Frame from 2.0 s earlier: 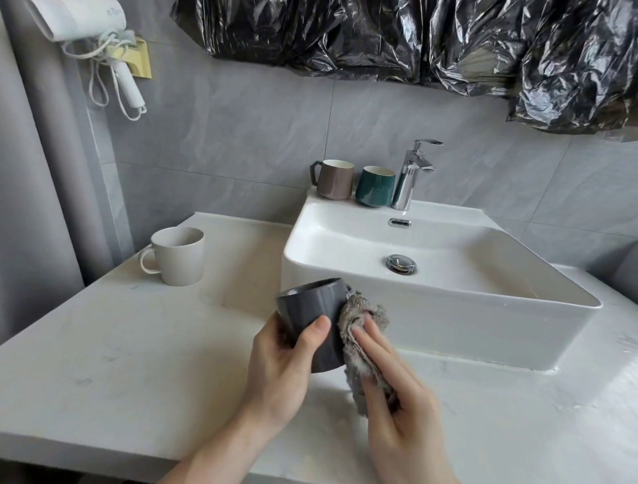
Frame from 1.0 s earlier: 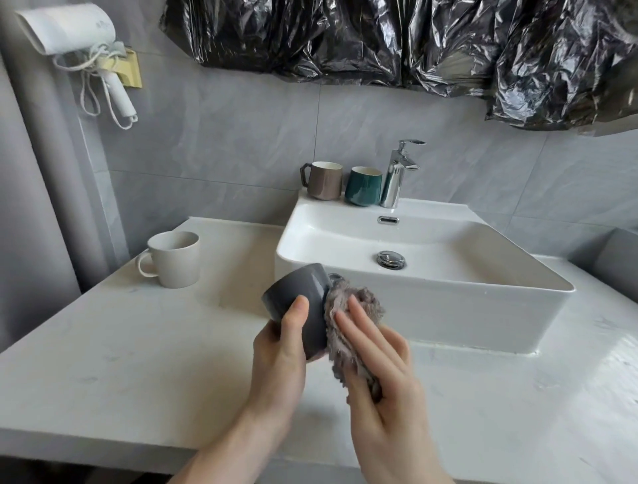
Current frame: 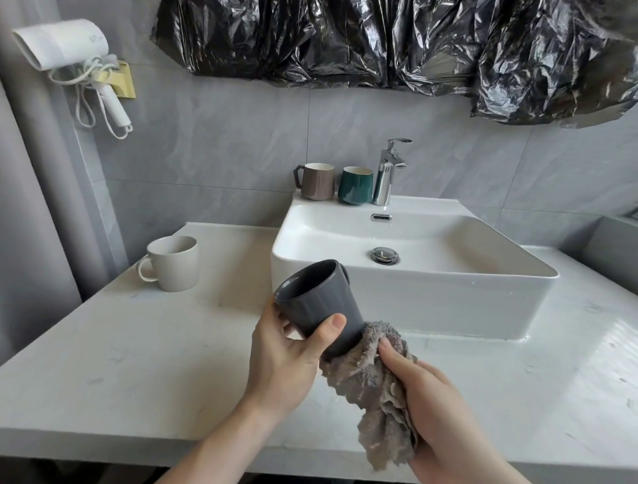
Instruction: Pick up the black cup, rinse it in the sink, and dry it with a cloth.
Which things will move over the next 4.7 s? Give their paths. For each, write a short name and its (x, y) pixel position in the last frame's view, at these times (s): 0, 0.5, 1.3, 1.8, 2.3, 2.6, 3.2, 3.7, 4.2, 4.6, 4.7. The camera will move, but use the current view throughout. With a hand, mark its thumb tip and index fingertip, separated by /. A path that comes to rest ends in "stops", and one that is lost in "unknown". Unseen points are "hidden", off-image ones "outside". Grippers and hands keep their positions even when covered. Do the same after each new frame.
black cup: (320, 307) (340, 330) (327, 331) (331, 328) (311, 325) (308, 312) (302, 299) (388, 314) (269, 283) (141, 267) (129, 265)
gray cloth: (375, 389) (392, 357) (347, 336) (374, 335) (336, 294) (359, 318) (327, 366) (417, 389) (330, 372) (233, 250) (222, 242)
left hand: (340, 318)/(312, 287) (360, 379)/(333, 303) (332, 363)/(321, 298) (345, 363)/(319, 292) (338, 362)/(313, 294) (337, 349)/(303, 281) (314, 309)/(307, 303) (406, 331)/(379, 295) (290, 315)/(263, 268) (173, 292)/(147, 248) (165, 291)/(139, 248)
right hand: (369, 346)/(348, 368) (393, 328)/(373, 343) (357, 347)/(363, 361) (379, 310)/(352, 303) (339, 301)/(318, 271) (361, 299)/(346, 307) (319, 341)/(305, 330) (410, 356)/(383, 363) (320, 338)/(306, 350) (242, 249)/(231, 245) (234, 244)/(221, 239)

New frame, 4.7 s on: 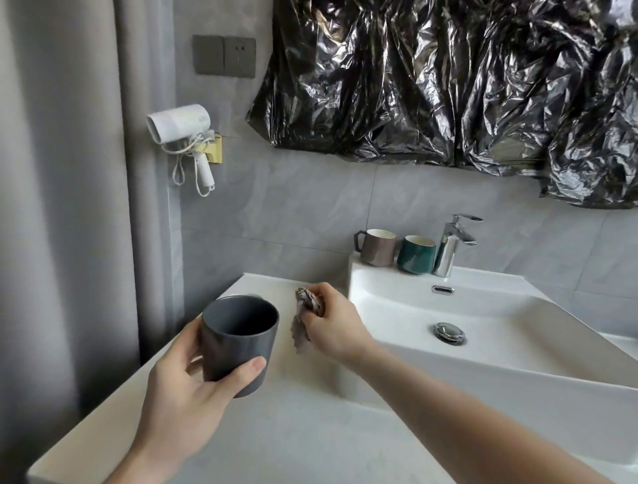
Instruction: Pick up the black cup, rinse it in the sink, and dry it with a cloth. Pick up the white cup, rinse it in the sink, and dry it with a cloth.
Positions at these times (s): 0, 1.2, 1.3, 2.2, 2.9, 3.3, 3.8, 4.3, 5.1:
black cup: (239, 342) (433, 331) (461, 330) (467, 296) (479, 262) stops
gray cloth: (305, 314) outside outside hidden hidden hidden hidden hidden hidden
left hand: (264, 370)/(239, 320) (455, 359)/(430, 307) (484, 355)/(457, 311) (462, 288)/(461, 282) (369, 296)/(369, 274) (367, 295)/(368, 273) (363, 290)/(365, 276) (249, 305)/(251, 288) (231, 322)/(229, 334)
right hand: (316, 318)/(304, 311) outside outside (500, 277)/(508, 295) (495, 256)/(480, 266) (486, 259)/(472, 267) (462, 296)/(464, 283) (409, 327)/(417, 353) (411, 329)/(438, 362)

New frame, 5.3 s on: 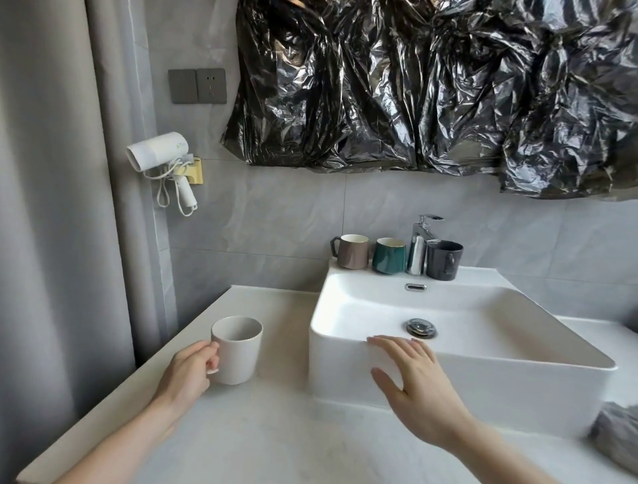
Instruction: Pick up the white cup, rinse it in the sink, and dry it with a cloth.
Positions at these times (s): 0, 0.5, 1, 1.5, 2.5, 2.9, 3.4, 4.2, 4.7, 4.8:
gray cloth: (617, 435) (617, 435) (614, 435) (627, 438) outside hidden hidden hidden hidden hidden
white cup: (236, 349) (348, 400) (393, 384) (408, 305) (413, 278) (414, 291) (429, 282) (423, 279) (429, 281) (428, 283)
left hand: (215, 347)/(209, 365) (312, 379)/(314, 409) (358, 363)/(355, 398) (392, 297)/(367, 319) (404, 277)/(398, 281) (402, 275)/(390, 284) (411, 265)/(410, 280) (402, 268)/(406, 279) (405, 271)/(406, 287) (404, 276)/(406, 290)
right hand: (373, 366)/(365, 344) (581, 435)/(569, 404) (592, 438)/(595, 412) (617, 444)/(611, 434) (527, 284)/(507, 265) (446, 227)/(442, 218) (445, 216)/(439, 212) (450, 280)/(449, 262) (421, 301)/(435, 272) (422, 304)/(436, 273)

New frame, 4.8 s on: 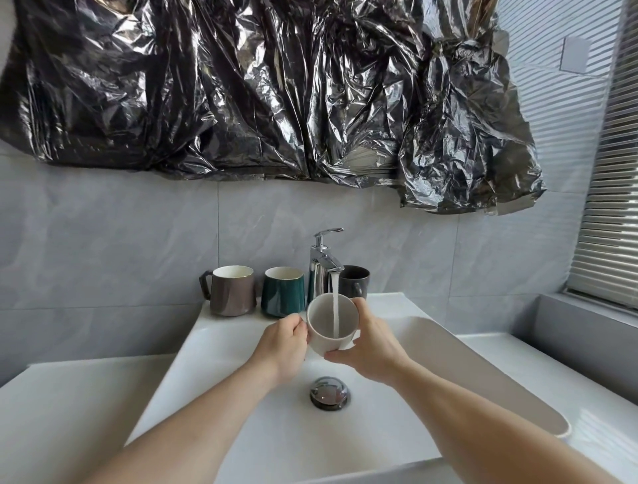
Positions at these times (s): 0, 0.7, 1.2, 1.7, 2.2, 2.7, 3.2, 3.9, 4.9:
white cup: (332, 324) (324, 326) (321, 327) (324, 330) (324, 325) (332, 325) (327, 323) (321, 332) (334, 331)
left hand: (300, 320)/(304, 341) (296, 317)/(288, 341) (290, 315)/(287, 341) (286, 312)/(293, 323) (312, 318)/(299, 329) (325, 310)/(307, 337) (308, 308)/(292, 333) (306, 302)/(308, 319) (336, 319)/(319, 319)
right hand: (327, 357)/(340, 311) (319, 360)/(337, 316) (316, 363)/(329, 322) (320, 365)/(334, 325) (322, 340)/(337, 315) (340, 306)/(344, 320) (331, 317)/(347, 320) (330, 359)/(340, 312) (337, 367)/(344, 314)

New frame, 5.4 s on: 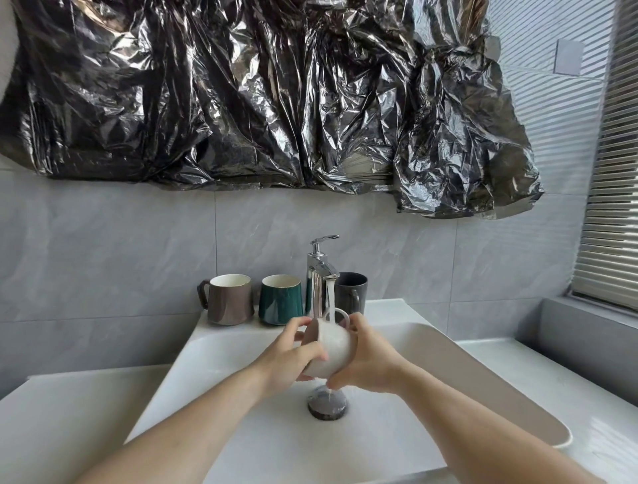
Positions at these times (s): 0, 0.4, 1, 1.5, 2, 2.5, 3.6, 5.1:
white cup: (328, 347) (330, 347) (323, 344) (324, 356) (319, 343) (321, 344) (342, 336) (322, 349)
left hand: (327, 351)/(320, 320) (331, 340)/(319, 321) (298, 339)/(311, 332) (297, 349)/(316, 361) (309, 331)/(299, 314) (320, 341)/(326, 336) (330, 344)/(307, 342) (298, 323)/(290, 338)
right hand: (333, 387)/(343, 337) (345, 375)/(348, 331) (322, 374)/(329, 314) (308, 347)/(321, 328) (315, 363)/(337, 321) (322, 361)/(331, 332) (359, 330)/(344, 332) (340, 344)/(326, 347)

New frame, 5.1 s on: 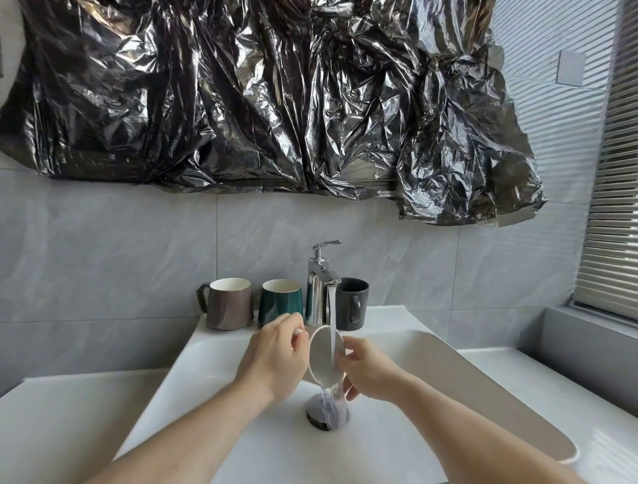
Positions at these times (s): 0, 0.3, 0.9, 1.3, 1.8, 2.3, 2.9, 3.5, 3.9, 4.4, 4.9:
white cup: (322, 356) (323, 355) (320, 366) (323, 346) (337, 358) (334, 366) (315, 357) (308, 351) (313, 361) (307, 380) (311, 394)
left hand: (299, 329)/(290, 344) (300, 322)/(289, 342) (294, 332)/(287, 351) (290, 335)/(292, 348) (301, 363)/(308, 371) (295, 363)/(300, 365) (283, 327)/(286, 350) (279, 321)/(282, 345) (293, 322)/(285, 352) (301, 328)/(278, 357) (314, 347)/(293, 366)
right hand: (341, 351)/(326, 353) (342, 346)/(331, 358) (345, 337)/(356, 359) (335, 314)/(326, 332) (323, 334)/(335, 337) (326, 329)/(338, 343) (324, 328)/(321, 332) (324, 248)/(328, 237) (345, 298)/(343, 278) (397, 447)/(425, 480) (409, 454)/outside

